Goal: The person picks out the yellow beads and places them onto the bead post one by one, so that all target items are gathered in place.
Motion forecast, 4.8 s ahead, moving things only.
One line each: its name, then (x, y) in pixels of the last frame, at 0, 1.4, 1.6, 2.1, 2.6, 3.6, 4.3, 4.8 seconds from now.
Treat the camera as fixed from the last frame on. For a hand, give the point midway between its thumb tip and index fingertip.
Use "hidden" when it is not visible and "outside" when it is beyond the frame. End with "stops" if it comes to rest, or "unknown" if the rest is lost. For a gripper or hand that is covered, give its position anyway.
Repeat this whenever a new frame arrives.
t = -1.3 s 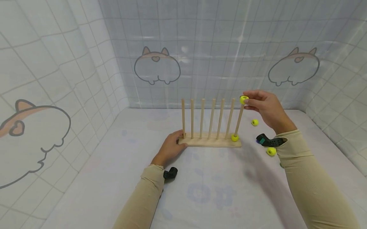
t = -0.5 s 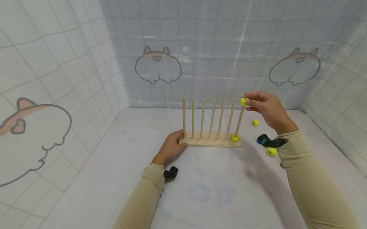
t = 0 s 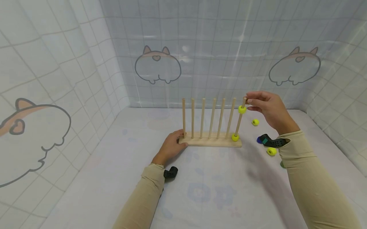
yellow bead: (242, 109) (236, 134) stops
right hand: (242, 97) (259, 115) (261, 120) (274, 128) (286, 135) (284, 146) (279, 152) (278, 153)

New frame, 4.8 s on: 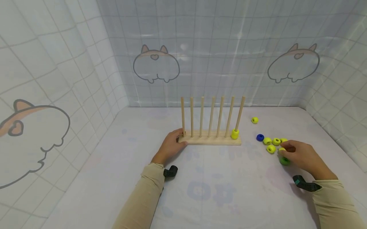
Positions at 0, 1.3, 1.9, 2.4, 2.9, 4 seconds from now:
yellow bead: (282, 150) (283, 141) (280, 135) (278, 135) (272, 133) (261, 121)
right hand: (277, 150) (278, 139) (275, 133) (272, 133) (266, 130) (255, 119)

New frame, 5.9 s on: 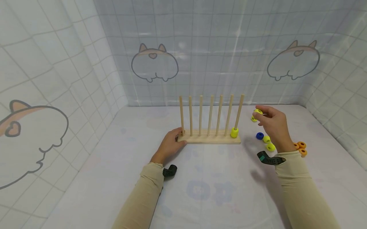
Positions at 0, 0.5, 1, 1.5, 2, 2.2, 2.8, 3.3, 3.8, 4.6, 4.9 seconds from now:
yellow bead: (258, 112) (255, 112) (253, 111) (255, 109) (253, 106) (253, 105) (252, 98) (250, 93) (251, 91) (245, 92) (244, 93)
right hand: (252, 109) (248, 109) (246, 109) (248, 107) (247, 103) (246, 102) (246, 95) (244, 91) (244, 89) (238, 90) (237, 90)

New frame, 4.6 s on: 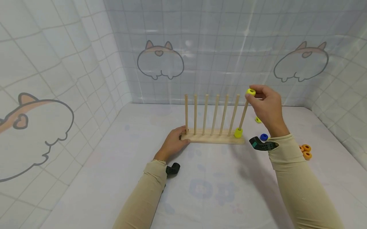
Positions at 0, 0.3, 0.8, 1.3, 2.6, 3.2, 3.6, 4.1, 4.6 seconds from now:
yellow bead: (251, 93) (250, 93) (249, 95) (240, 127) stops
right hand: (244, 90) (244, 90) (243, 92) (244, 93) (262, 118) (271, 125) (275, 131) (276, 136) (274, 141)

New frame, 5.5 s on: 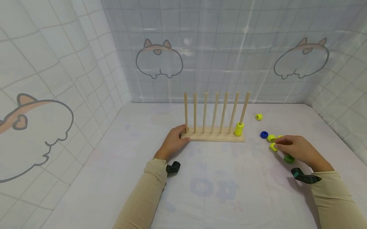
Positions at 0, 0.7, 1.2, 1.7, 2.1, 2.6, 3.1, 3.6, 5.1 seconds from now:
yellow bead: (274, 147) (273, 146) (274, 142) (274, 138) (276, 135) (275, 135) (274, 134) (271, 132) (263, 113)
right hand: (271, 145) (268, 145) (270, 141) (272, 136) (273, 134) (272, 134) (270, 133) (266, 131) (257, 110)

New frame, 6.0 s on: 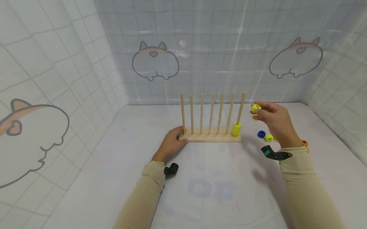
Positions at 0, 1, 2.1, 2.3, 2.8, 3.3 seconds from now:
yellow bead: (256, 109) (253, 102) (250, 91) (250, 90) (249, 87) (247, 88)
right hand: (249, 106) (247, 100) (245, 89) (245, 88) (244, 85) (241, 85)

